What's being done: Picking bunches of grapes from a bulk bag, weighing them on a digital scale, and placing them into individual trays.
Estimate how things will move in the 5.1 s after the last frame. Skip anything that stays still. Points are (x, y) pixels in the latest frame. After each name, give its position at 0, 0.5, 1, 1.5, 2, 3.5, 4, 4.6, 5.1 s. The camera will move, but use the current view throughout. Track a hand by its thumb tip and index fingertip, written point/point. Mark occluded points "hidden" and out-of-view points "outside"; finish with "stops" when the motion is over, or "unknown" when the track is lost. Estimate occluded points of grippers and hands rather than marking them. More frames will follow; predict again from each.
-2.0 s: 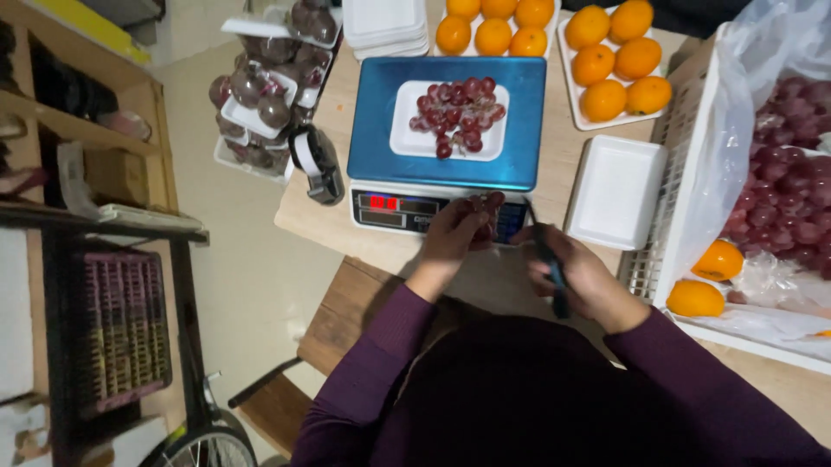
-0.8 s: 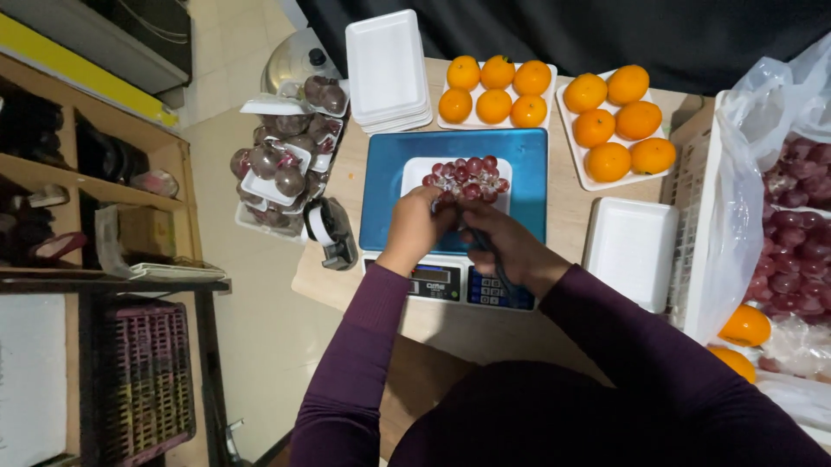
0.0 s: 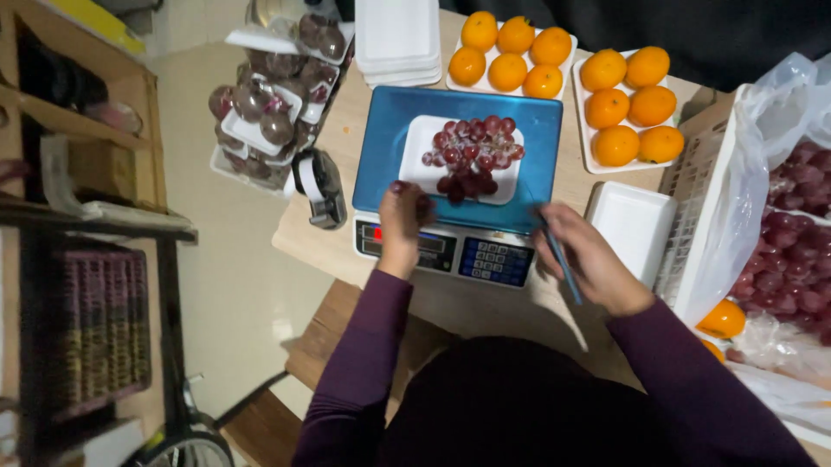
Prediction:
blue utility knife: (558, 253) (549, 309) (558, 316) (567, 324) stops
small sprig of red grapes: (413, 202) (455, 295) (504, 294) (456, 296) (430, 304) (482, 301) (468, 288) (419, 282) (456, 239)
small sprig of red grapes: hidden hidden hidden hidden hidden hidden hidden (446, 151) (514, 216)
left hand: (415, 188)/(417, 192) (464, 296)/(466, 296) (517, 299)/(517, 295) (471, 299)/(474, 312) (444, 307)/(443, 314) (489, 316)/(490, 305) (473, 302)/(476, 292) (431, 286)/(431, 278) (496, 239)/(485, 201)
right hand: (545, 227)/(534, 217) (551, 326)/(556, 300) (536, 291)/(522, 294) (467, 196)/(454, 180) (423, 149)/(432, 135) (492, 308)/(472, 282) (446, 182)/(434, 167) (449, 160)/(441, 144) (521, 228)/(531, 210)

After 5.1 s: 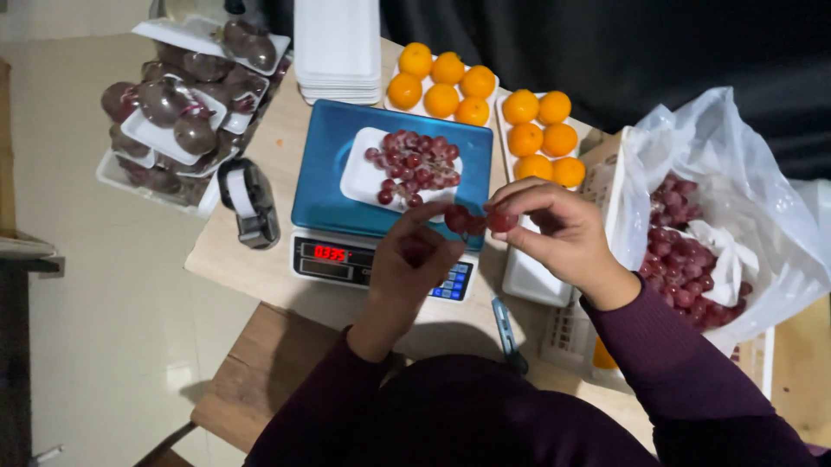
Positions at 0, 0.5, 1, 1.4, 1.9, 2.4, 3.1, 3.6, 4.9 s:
small sprig of red grapes: (422, 246) (508, 251) (527, 258) (524, 260) (524, 258) (523, 259) (499, 267) (507, 249) (347, 169)
small sprig of red grapes: (480, 222) (557, 232) (578, 237) (584, 238) (582, 240) (581, 241) (565, 239) (572, 238) (376, 167)
left hand: (463, 246)/(449, 209) (563, 245)/(551, 214) (577, 256)/(577, 217) (573, 254)/(572, 222) (575, 251)/(572, 228) (571, 253)/(568, 231) (545, 240)/(552, 240) (546, 247)/(549, 238) (358, 169)/(354, 159)
right hand: (489, 233)/(500, 215) (574, 250)/(578, 218) (606, 238)/(599, 220) (613, 240)/(599, 216) (602, 244)/(598, 215) (613, 226)/(593, 213) (592, 200)/(570, 191) (610, 204)/(579, 213) (374, 152)/(376, 150)

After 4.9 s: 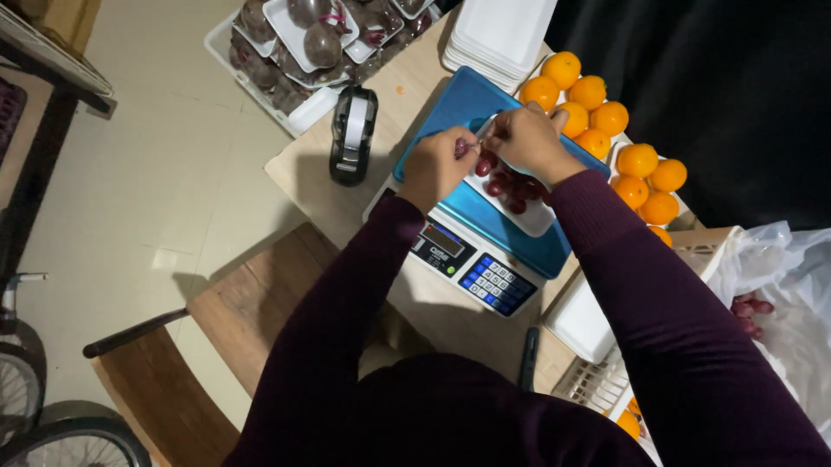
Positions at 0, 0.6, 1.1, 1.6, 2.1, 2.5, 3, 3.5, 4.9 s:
small sprig of red grapes: (462, 148) (475, 158) (467, 189) (550, 295) (540, 324) (547, 323) (568, 270) (519, 158) hidden
small sprig of red grapes: (488, 158) (505, 151) hidden hidden hidden hidden hidden hidden hidden
left hand: (475, 153)/(473, 142) (484, 163)/(480, 160) (483, 166)/(488, 169) (550, 276)/(560, 260) (545, 309)/(554, 290) (536, 295)/(548, 296) (511, 300)/(516, 299) (418, 302)/(424, 298) (437, 302)/(448, 302)
right hand: (492, 143)/(493, 143) (535, 115)/(520, 110) (607, 187)/(601, 173) (578, 298)/(579, 272) (556, 320)/(557, 307) (570, 330)/(562, 314) (581, 267)/(575, 259) (512, 161)/(519, 163) (443, 367)/(438, 335)

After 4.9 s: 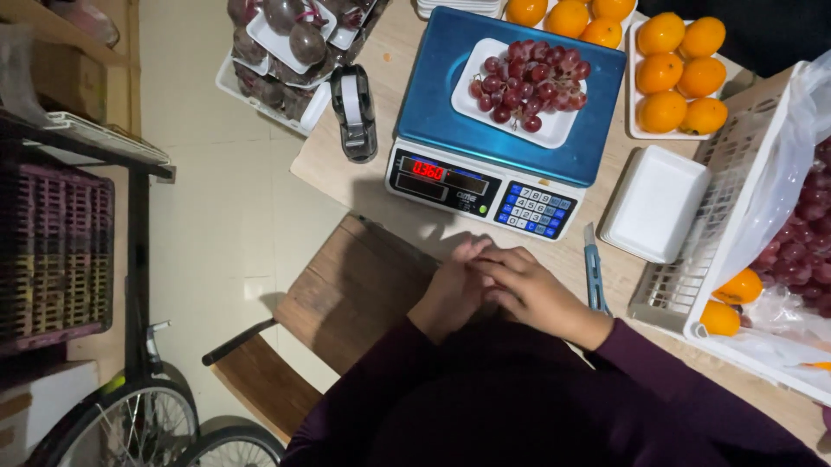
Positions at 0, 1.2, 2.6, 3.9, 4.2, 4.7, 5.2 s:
black tape dispenser: (353, 113) (379, 50) (388, 35) stops
small sprig of red grapes: hidden hidden hidden (479, 82) (466, 82) (577, 171) (643, 196)
left hand: (471, 239)/(486, 239) (387, 90)/(360, 74) (452, 88)/(447, 76) (462, 84)/(470, 81) (449, 79)/(457, 79) (565, 156)/(567, 153) (628, 200)/(632, 173)
right hand: (485, 290)/(472, 262) (643, 372)/(645, 362) (769, 322)/(769, 303) (803, 318)/(818, 305) (794, 320)/(809, 306) (659, 212)/(678, 175) (657, 227)/(679, 193)

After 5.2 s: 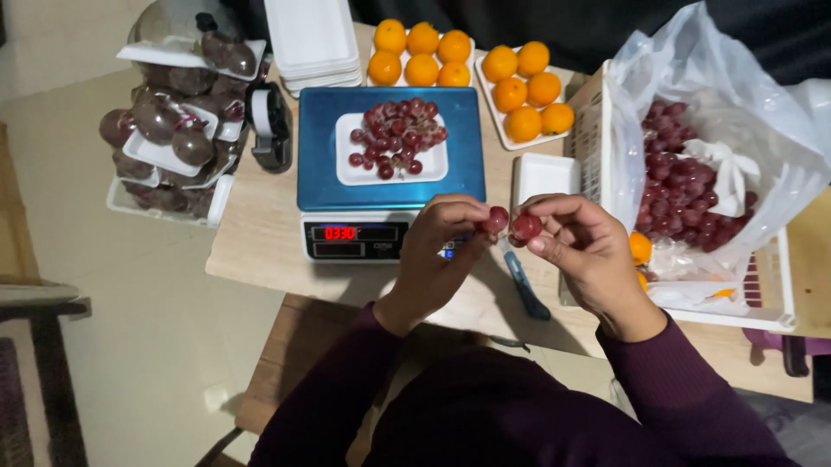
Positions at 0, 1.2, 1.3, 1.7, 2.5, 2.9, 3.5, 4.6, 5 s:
small sprig of red grapes: (509, 224) (498, 265) (490, 269) (484, 330) (356, 152) (356, 158) (356, 158) (356, 158) hidden
left hand: (491, 236)/(485, 215) (501, 273)/(498, 267) (498, 277)/(495, 277) (486, 304)/(484, 315) (351, 160)/(342, 147) (278, 210)/(277, 204) (272, 239)/(272, 230) (330, 158)/(330, 145) (355, 140)/(336, 121)
right hand: (533, 243)/(538, 210) (508, 270)/(506, 264) (505, 273)/(504, 270) (541, 315)/(533, 313) (619, 296)/(619, 297) (608, 277)/(608, 276) (600, 271)/(600, 269) (622, 287)/(625, 286) (619, 301)/(616, 298)

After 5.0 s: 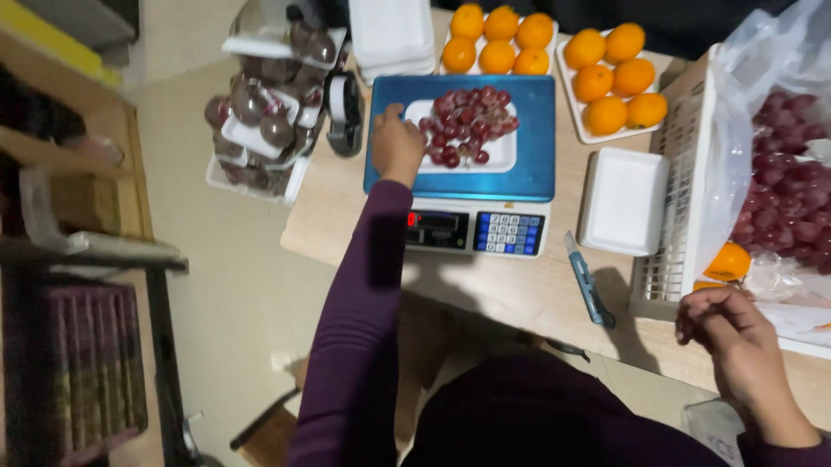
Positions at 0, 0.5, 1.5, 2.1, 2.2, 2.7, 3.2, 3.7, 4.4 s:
white foam tray of red grapes: (462, 134) (462, 134) (462, 134) (462, 134) (461, 137) (463, 140) (405, 201) (332, 253) (322, 226)
left hand: (422, 126)/(405, 107) (473, 25)/(482, 18) (505, 124)/(507, 75) (450, 186)/(431, 163) (451, 174)/(438, 167) (408, 128)/(407, 142) (331, 176)/(349, 184) (264, 238)/(283, 245) (274, 209)/(290, 220)
right hand: (695, 313)/(691, 309) (572, 239)/(564, 242) (511, 157)/(509, 163) (509, 117)/(509, 109) (501, 141)/(505, 130) (503, 161)/(504, 145) (442, 225)/(448, 222) (371, 293)/(379, 270) (353, 279)/(355, 240)

